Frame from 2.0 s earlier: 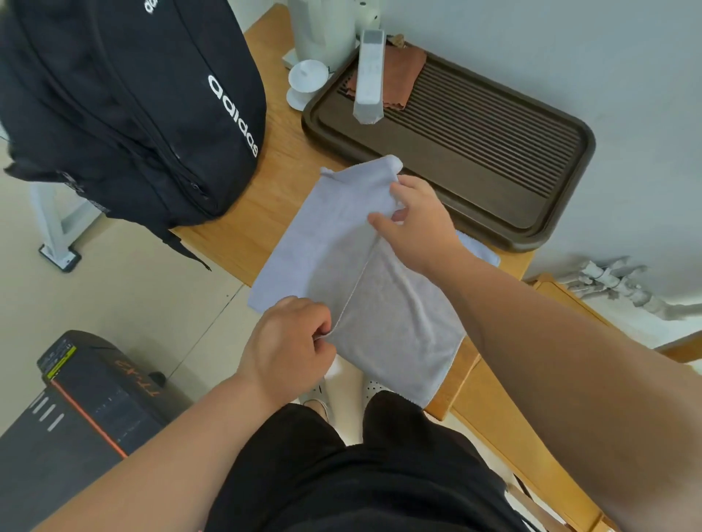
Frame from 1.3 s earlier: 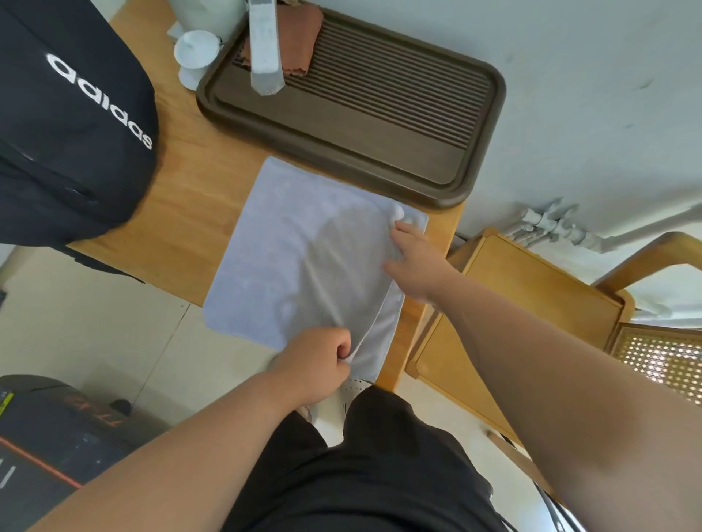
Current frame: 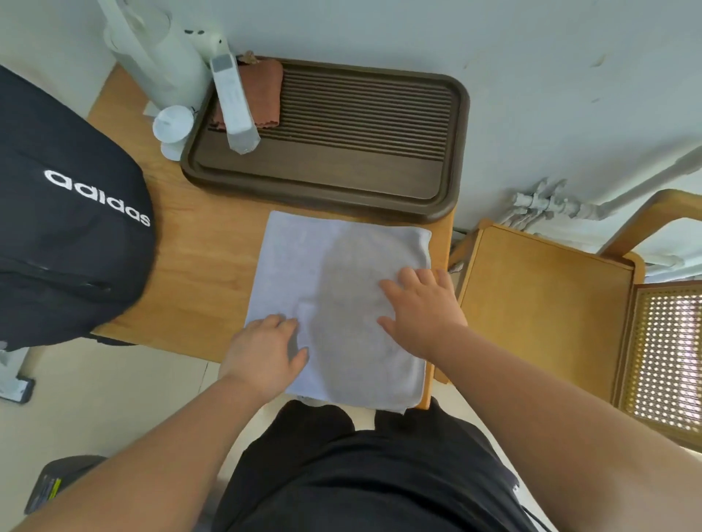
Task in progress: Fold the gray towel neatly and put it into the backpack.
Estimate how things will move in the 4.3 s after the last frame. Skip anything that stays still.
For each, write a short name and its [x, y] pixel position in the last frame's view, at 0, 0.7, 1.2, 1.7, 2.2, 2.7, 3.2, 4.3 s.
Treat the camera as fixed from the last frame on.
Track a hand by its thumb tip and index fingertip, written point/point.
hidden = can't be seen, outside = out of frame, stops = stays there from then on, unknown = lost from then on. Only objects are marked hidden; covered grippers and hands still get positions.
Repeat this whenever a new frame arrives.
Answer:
gray towel: [342, 307] [321, 314] [326, 314] [325, 254] [328, 288] [325, 291] [331, 291] [320, 291]
left hand: [308, 344]/[297, 320] [277, 283]/[270, 268] [277, 243]/[280, 235] [264, 177]/[254, 182] [240, 307]/[242, 312] [287, 299]/[283, 270] [304, 295]/[280, 243] [269, 279]/[267, 276]
right hand: [376, 312]/[380, 279] [359, 285]/[373, 262] [386, 269]/[386, 262] [406, 209]/[405, 209] [418, 335]/[403, 330] [339, 302]/[365, 285] [339, 291]/[380, 252] [298, 289]/[340, 251]

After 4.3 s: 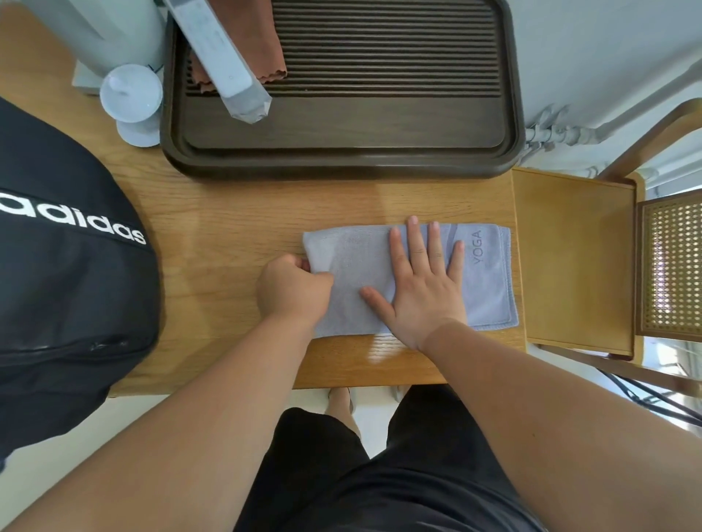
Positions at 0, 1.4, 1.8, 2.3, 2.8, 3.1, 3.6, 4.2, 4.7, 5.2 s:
gray towel: [389, 280] [489, 271] [478, 274] [490, 275] [479, 278] [463, 279] [456, 290] [455, 298] [461, 265] [458, 282]
left hand: [322, 279]/[319, 275] [479, 271]/[469, 246] [486, 307]/[458, 245] [503, 299]/[460, 236] [493, 308]/[462, 250] [468, 306]/[446, 257] [446, 296]/[399, 242] [429, 290]/[420, 274] [462, 288]/[443, 234] [457, 338]/[448, 265]
right hand: [365, 283]/[399, 228] [522, 263]/[495, 267] [503, 272]/[486, 252] [518, 254]/[505, 276] [511, 273]/[503, 262] [485, 268]/[463, 230] [473, 271]/[459, 220] [479, 298]/[450, 238] [484, 258]/[481, 239] [473, 290]/[482, 282]

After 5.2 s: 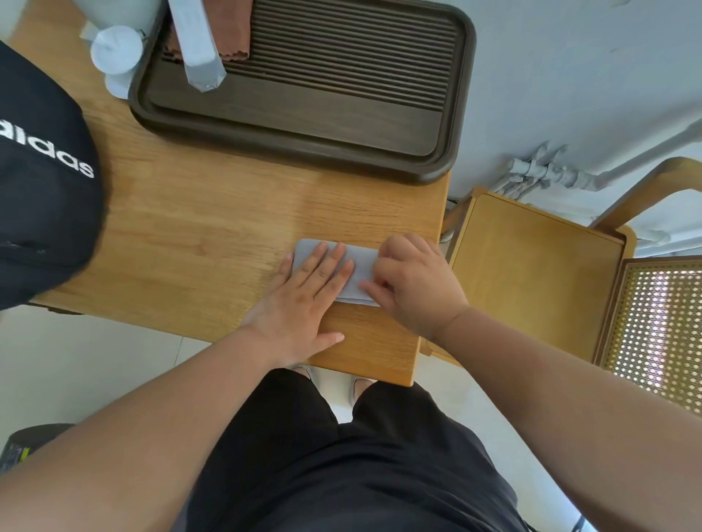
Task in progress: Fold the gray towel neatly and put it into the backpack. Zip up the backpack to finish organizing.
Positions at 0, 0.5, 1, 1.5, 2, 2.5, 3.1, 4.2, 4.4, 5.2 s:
gray towel: [353, 273] [357, 292] [315, 229] outside hidden outside outside outside outside outside
black Adidas backpack: [46, 181] [46, 181] [46, 181] [46, 181] [46, 181] [46, 181] [1, 182] [11, 199] [16, 193] outside
left hand: [346, 328]/[346, 254] [352, 297]/[346, 232] [299, 253]/[283, 214] outside unknown
right hand: [361, 282]/[377, 279] [365, 306]/[379, 277] [342, 222]/[350, 160] outside unknown

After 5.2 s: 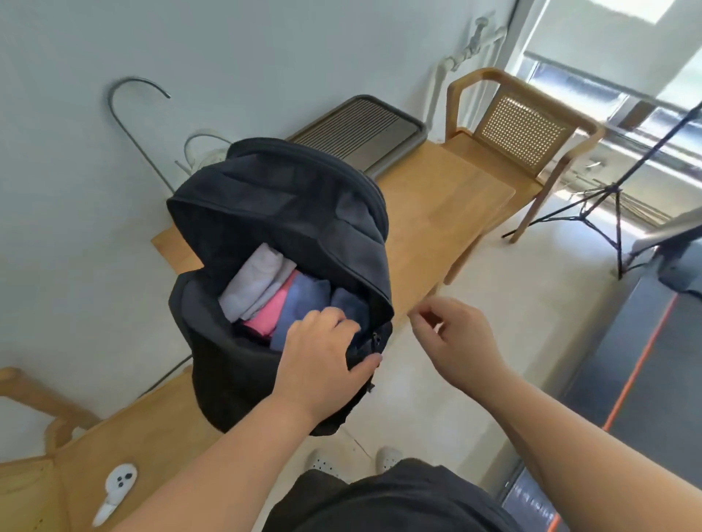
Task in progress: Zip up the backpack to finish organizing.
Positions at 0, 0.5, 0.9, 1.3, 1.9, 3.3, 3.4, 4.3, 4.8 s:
black Adidas backpack: [285, 280] [294, 288] [294, 290] [295, 286] [295, 287] [323, 282] [324, 283] [348, 308] [360, 294]
left hand: [378, 355]/[353, 339] [376, 370]/[361, 352] [381, 350]/[378, 339] [373, 323]/[366, 335] [351, 335]/[352, 354] [391, 274]/[390, 302] [389, 273]/[387, 304] [386, 259]/[378, 297] [312, 251]/[311, 296]
right hand: [418, 314]/[414, 322] [371, 344]/[384, 356] [384, 332]/[393, 353] [395, 329]/[379, 327] [354, 346]/[366, 348] [415, 280]/[407, 291] [416, 279]/[414, 287] [392, 278]/[396, 272] [428, 257]/[423, 242]

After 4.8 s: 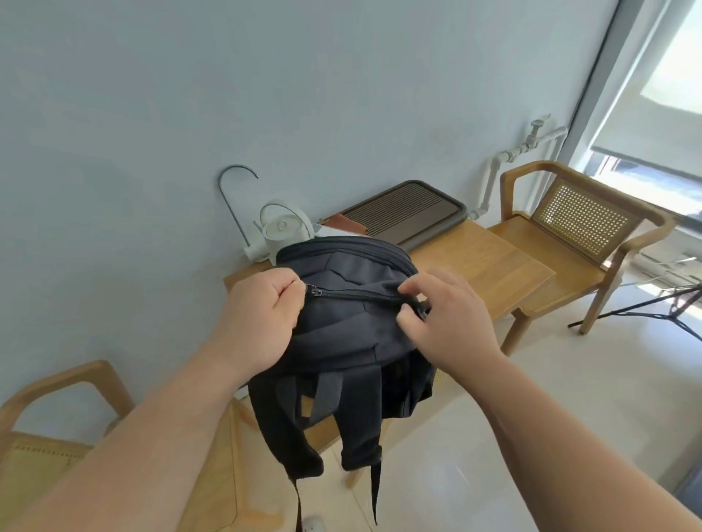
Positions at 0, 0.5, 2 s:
black Adidas backpack: [346, 329] [318, 327] [297, 327]
left hand: [299, 282]/[291, 314] [242, 296]/[233, 324] [229, 313]/[229, 326]
right hand: [402, 305]/[400, 293] [353, 300]/[360, 310] [248, 302]/[263, 315]

